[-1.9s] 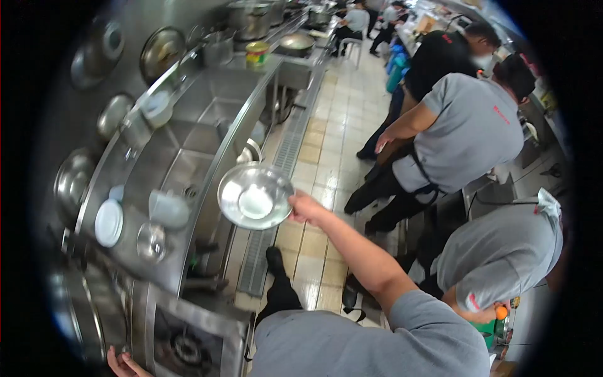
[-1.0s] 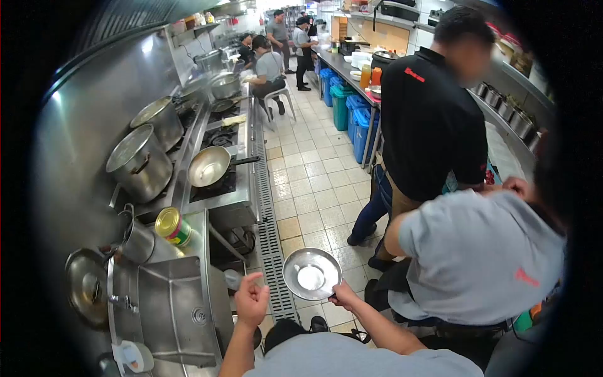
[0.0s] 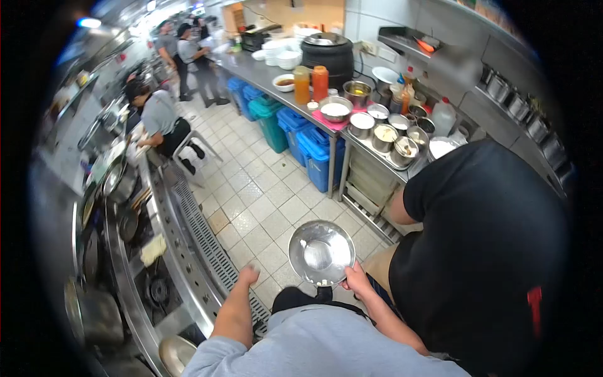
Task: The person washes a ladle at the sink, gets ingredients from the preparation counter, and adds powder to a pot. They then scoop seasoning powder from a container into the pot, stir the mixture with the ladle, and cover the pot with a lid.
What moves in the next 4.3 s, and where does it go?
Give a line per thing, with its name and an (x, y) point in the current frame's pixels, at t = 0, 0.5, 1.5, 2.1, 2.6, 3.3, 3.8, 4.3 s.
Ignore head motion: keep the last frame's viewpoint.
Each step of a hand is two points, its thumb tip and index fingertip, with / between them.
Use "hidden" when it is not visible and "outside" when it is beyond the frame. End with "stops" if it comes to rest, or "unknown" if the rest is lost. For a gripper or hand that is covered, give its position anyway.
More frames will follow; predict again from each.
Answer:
shallow steel bowl: (321, 253) (364, 169) (412, 127) stops
large white powder jar with red handle: hidden hidden (529, 27) (529, 27) (537, 35) (544, 43) hidden hidden
baking soda tub with gold lid: hidden hidden (543, 52) (543, 52) (544, 50) (556, 57) (562, 62) (568, 69)
left hand: (259, 268)/(252, 262) (252, 197)/(248, 199) (385, 80)/(385, 83) (406, 19)/(411, 17) unknown
right hand: (345, 264)/(342, 259) (376, 179)/(376, 177) (419, 131)/(422, 135) (521, 19)/(529, 23) (540, 37)/(556, 47) unknown

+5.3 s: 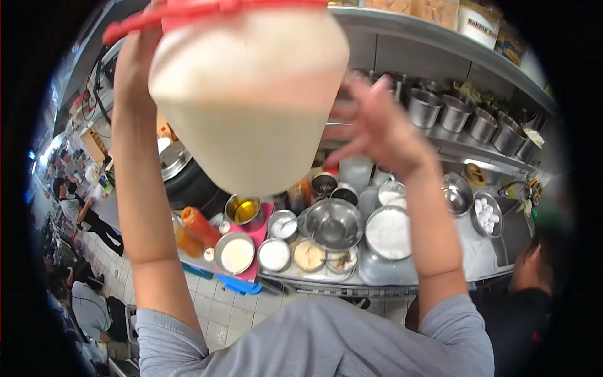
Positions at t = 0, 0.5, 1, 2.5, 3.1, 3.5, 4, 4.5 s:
large white powder jar with red handle: (250, 94) (249, 263) (246, 263) hidden hidden hidden (522, 332) hidden
red jar lid: (240, 5) (251, 245) (241, 245) (369, 138) (413, 258) hidden hidden hidden
left hand: (168, 1)/(175, 9) (180, 262)/(180, 224) (208, 263)/(226, 255) unknown
right hand: (382, 73)/(324, 78) (270, 242)/(248, 231) (274, 251)/(254, 242) (319, 176)/(319, 110) (410, 259)/(419, 249) (456, 293)/(465, 291) (489, 374)/(487, 373) unknown

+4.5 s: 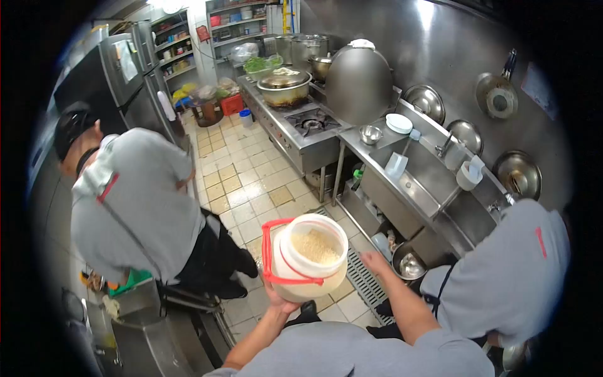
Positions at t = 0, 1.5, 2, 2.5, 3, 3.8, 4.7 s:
large white powder jar with red handle: (308, 256) (220, 81) (217, 74) (225, 72) (234, 81) (244, 80) (240, 79)
large stained steel pot lid: (284, 80) (274, 72) (281, 64) (298, 103) (283, 88) stops
crumpled off-white cloth: (284, 73) (277, 68) (288, 62) (301, 104) (297, 97) stops
left hand: (264, 269)/(293, 254) (212, 83)/(221, 83) (212, 75)/(221, 75) (219, 73)/(228, 73) (223, 78)/(231, 78) (235, 78)/(243, 79) (231, 78)/(240, 79)
right hand: (361, 252)/(363, 259) (281, 68)/(284, 67) (293, 61)/(294, 59) (304, 102)/(307, 100) (296, 81)/(301, 80) (241, 71)/(241, 71) (294, 57)/(295, 57)

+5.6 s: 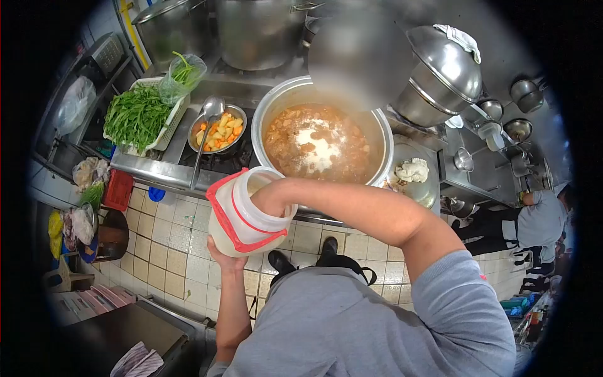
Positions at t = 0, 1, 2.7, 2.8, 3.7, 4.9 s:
large white powder jar with red handle: hidden (237, 175) (520, 236) (528, 234) (549, 259) (535, 328)
right hand: (261, 228)/(249, 220) (364, 98)/(356, 95) (478, 295)/(476, 297) (471, 303)/(468, 304) (544, 262)/(545, 267) (537, 328)/(533, 334)

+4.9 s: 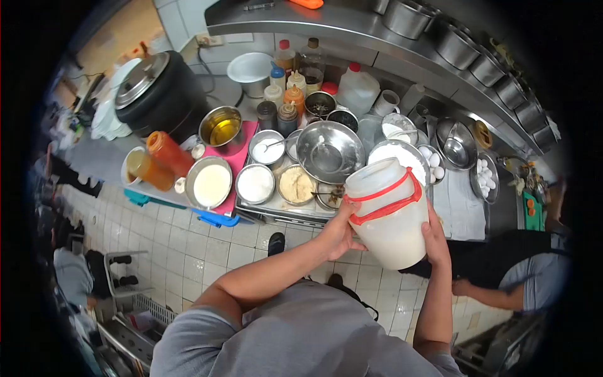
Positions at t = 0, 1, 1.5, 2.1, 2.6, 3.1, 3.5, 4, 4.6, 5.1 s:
large white powder jar with red handle: (389, 215) (358, 192) (352, 192) (354, 192) (354, 192) (349, 192) (347, 189) (348, 190) (349, 193) (345, 197)
left hand: (357, 200)/(365, 199) (325, 174)/(345, 187) (321, 172)/(342, 183) (323, 170)/(346, 185) (323, 168)/(347, 186) (318, 167)/(344, 186) (314, 163)/(340, 182) (316, 163)/(341, 181) (317, 162)/(341, 181) (318, 162)/(338, 187)
right hand: (423, 221)/(424, 196) (387, 189)/(397, 178) (383, 190)/(396, 179) (384, 189)/(396, 179) (383, 187)/(395, 178) (380, 186)/(390, 178) (378, 184)/(389, 176) (380, 190)/(392, 178) (381, 192)/(391, 183) (380, 198)/(390, 189)

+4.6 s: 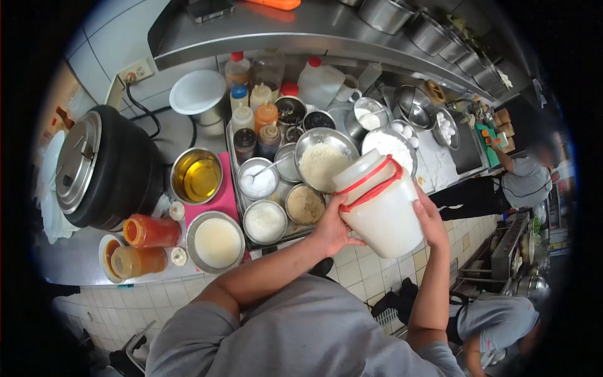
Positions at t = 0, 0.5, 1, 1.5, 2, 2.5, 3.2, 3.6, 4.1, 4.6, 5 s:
large white powder jar with red handle: (382, 205) (381, 210) (380, 205) (406, 182) (464, 206) (414, 228) (440, 210) (466, 180) (503, 145) (577, 100) hidden
red jar lid: hidden hidden hidden (437, 195) (429, 189) (424, 185) (485, 189) (509, 171) (528, 101) hidden hidden
left hand: (346, 187)/(364, 193) (348, 188)/(362, 198) (357, 189)/(348, 185) (417, 193)/(388, 141) (444, 203)/(453, 208) (408, 223)/(415, 211) (431, 230)/(429, 205) (460, 201)/(454, 179) (503, 201)/(491, 150) (576, 140)/(566, 96) (578, 106)/(565, 69)
right hand: (413, 197)/(409, 181) (418, 204)/(412, 188) (420, 209)/(410, 193) (421, 199)/(408, 179) (473, 222)/(463, 204) (430, 194)/(434, 183) (481, 200)/(482, 174) (506, 179)/(505, 156) unknown

